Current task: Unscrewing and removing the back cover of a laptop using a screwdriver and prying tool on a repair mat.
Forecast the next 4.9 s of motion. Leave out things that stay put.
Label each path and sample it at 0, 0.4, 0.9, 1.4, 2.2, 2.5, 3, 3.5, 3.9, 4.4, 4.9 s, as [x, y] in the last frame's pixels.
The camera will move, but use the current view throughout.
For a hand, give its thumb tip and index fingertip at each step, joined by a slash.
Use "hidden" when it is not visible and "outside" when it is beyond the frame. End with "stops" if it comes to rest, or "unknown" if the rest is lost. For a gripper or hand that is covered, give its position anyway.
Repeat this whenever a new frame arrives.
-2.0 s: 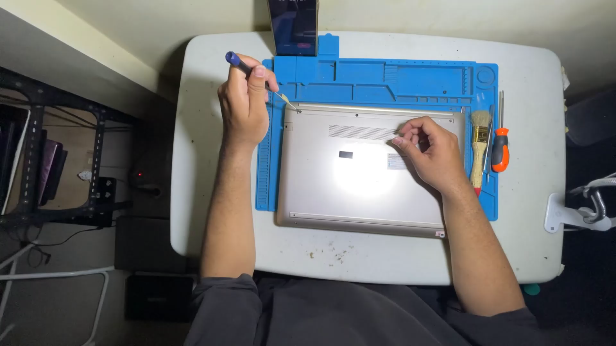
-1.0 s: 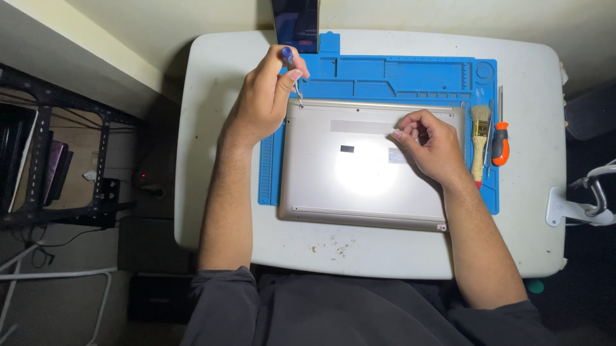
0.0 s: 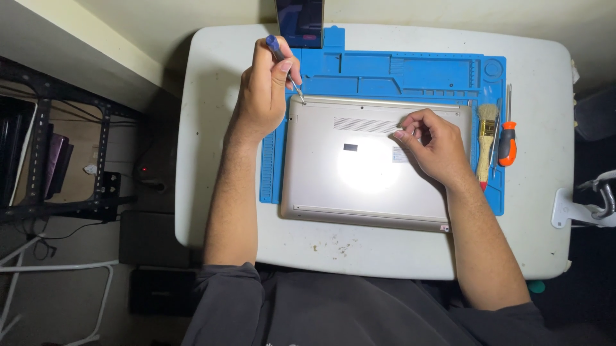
precision screwdriver with dark handle and blue cap: [286, 67] [284, 67] [279, 67] [289, 68] [308, 63] [302, 57] [305, 66] stops
left hand: [283, 60]/[290, 62] [280, 60]/[289, 61] [276, 59]/[285, 60] [285, 63]/[297, 61] [308, 65]/[320, 41] [316, 58]/[310, 21] [308, 62]/[316, 39] [308, 69]/[316, 44] [300, 73]/[308, 35] [297, 77]/[312, 43] [298, 72]/[309, 35]
right hand: [396, 134]/[402, 127] [396, 134]/[402, 128] [396, 134]/[402, 128] [396, 134]/[402, 128] [393, 136]/[400, 129] [393, 135]/[400, 129] [393, 136]/[400, 130] [392, 136]/[399, 130] [393, 136]/[399, 130] [392, 136]/[399, 129] [381, 157]/[388, 131]

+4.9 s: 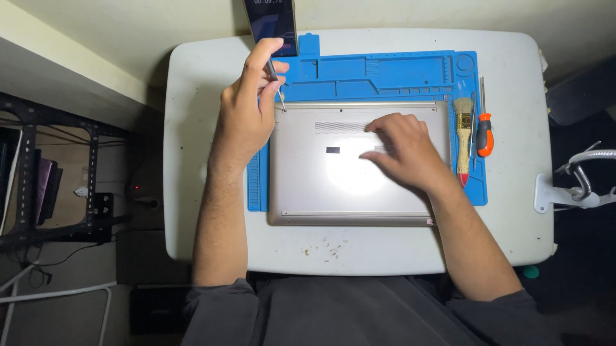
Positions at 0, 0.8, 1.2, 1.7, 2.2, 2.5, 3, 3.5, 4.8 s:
precision screwdriver with dark handle and blue cap: [273, 76] [272, 74] [273, 74] [269, 74] [269, 74] [272, 76] [255, 80] [295, 103] [336, 119]
left hand: [271, 81]/[276, 46] [264, 84]/[272, 38] [269, 84]/[274, 38] [266, 83]/[270, 40] [275, 79]/[271, 38] [290, 79]/[279, 45] [264, 81]/[245, 46] [300, 99]/[261, 59] [347, 127]/[320, 82]
right hand: [362, 158]/[368, 132] [340, 230]/[330, 188] [344, 228]/[333, 187] [344, 239]/[333, 185] [297, 238]/[280, 206] [294, 240]/[280, 212] [342, 175]/[344, 154] [355, 155]/[354, 146] [365, 146]/[366, 142]

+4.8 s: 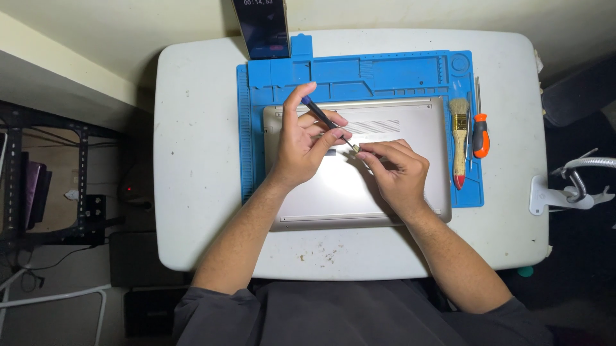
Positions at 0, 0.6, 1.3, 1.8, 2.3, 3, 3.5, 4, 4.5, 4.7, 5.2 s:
precision screwdriver with dark handle and blue cap: [329, 123] [305, 86] [344, 81] [344, 72] [345, 85] [352, 85] [346, 73] [347, 79] [346, 80] [347, 77] [344, 75]
left hand: [340, 131]/[312, 85] [309, 87]/[296, 54] [335, 87]/[362, 56] [345, 79]/[358, 36] [365, 86]/[366, 56] [342, 89]/[370, 64] [349, 83]/[364, 38] [368, 93]/[367, 43] [368, 85]/[368, 43] [340, 86]/[367, 42] [347, 85]/[363, 41]
right hand: [360, 150]/[361, 145] [346, 159]/[349, 147] [350, 160]/[352, 148] [348, 160]/[350, 148] [349, 160]/[351, 150] [346, 162]/[349, 152] [345, 166]/[350, 140] stops

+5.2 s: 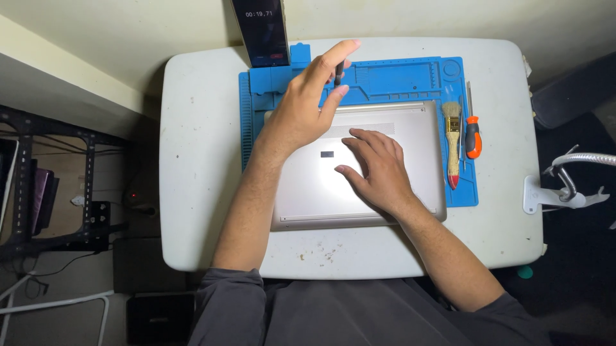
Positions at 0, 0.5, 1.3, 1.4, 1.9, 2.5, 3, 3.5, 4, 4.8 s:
precision screwdriver with dark handle and blue cap: [338, 78] [337, 79] [338, 80] [339, 84] [335, 80] [343, 81] [337, 76] [332, 78] [319, 88] [344, 106]
left hand: [341, 87]/[354, 46] [350, 89]/[354, 47] [339, 86]/[353, 51] [351, 90]/[354, 59] [334, 88]/[347, 52] [347, 87]/[361, 55] [333, 88]/[351, 40] [351, 83]/[343, 48] [333, 83]/[295, 35] [365, 110]/[338, 63]
right hand: [339, 167]/[344, 141] [338, 167]/[345, 142] [338, 167]/[344, 141] [338, 167]/[344, 141] [338, 166]/[345, 141] [337, 166]/[345, 141] [338, 166]/[346, 140] [339, 165]/[347, 139] [356, 149]/[359, 141] [356, 148]/[365, 143]

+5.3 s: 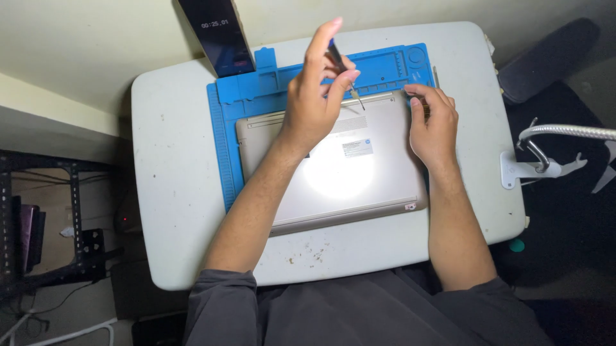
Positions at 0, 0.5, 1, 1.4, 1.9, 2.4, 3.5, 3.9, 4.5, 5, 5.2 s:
precision screwdriver with dark handle and blue cap: [346, 74] [401, 55] [411, 61] [415, 58] [408, 63] [413, 63] [412, 58] [414, 61] [419, 58] [415, 61] [415, 64]
orange and black screwdriver: [437, 82] [437, 82] [437, 82] [491, 92] hidden hidden [397, 59] stops
left hand: [352, 73]/[335, 28] [404, 58]/[418, 12] [407, 67]/[440, 25] [414, 65]/[444, 23] [408, 68]/[432, 26] [405, 65]/[441, 26] [414, 65]/[437, 19] [424, 64]/[449, 21] [408, 64]/[448, 19] [404, 68]/[443, 27] [418, 72]/[444, 33]
right hand: [418, 101]/[406, 90] [416, 107]/[393, 97] [445, 89]/[458, 67] [474, 96]/[472, 86] [408, 73]/[404, 74] [419, 58]/[409, 54] [427, 96]/[416, 86] [410, 105]/[399, 94] [409, 106]/[396, 104] stops

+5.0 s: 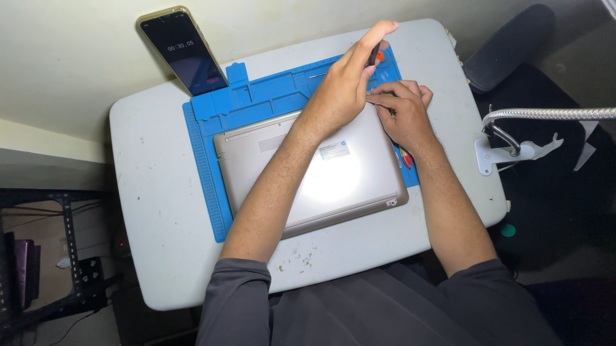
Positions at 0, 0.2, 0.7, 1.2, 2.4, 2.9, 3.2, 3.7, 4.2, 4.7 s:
precision screwdriver with dark handle and blue cap: [372, 61] [374, 63] [378, 61] [379, 61] [295, 107] [231, 168] [198, 235] [207, 285] [212, 292] [245, 297]
left hand: [363, 68]/[392, 25] [378, 70]/[395, 31] [381, 66]/[400, 28] [372, 68]/[402, 28] [303, 108]/[260, 76] [234, 168]/[196, 142] [201, 238]/[161, 223] [211, 284]/[179, 309] [216, 293]/[193, 319] [257, 324]/[252, 287]
right hand: [381, 103]/[364, 99] [382, 102]/[363, 100] [382, 102]/[365, 100] [381, 102]/[366, 101] [326, 127]/[322, 120] [321, 142]/[316, 129] [312, 153]/[306, 137] [311, 156]/[311, 140] stops

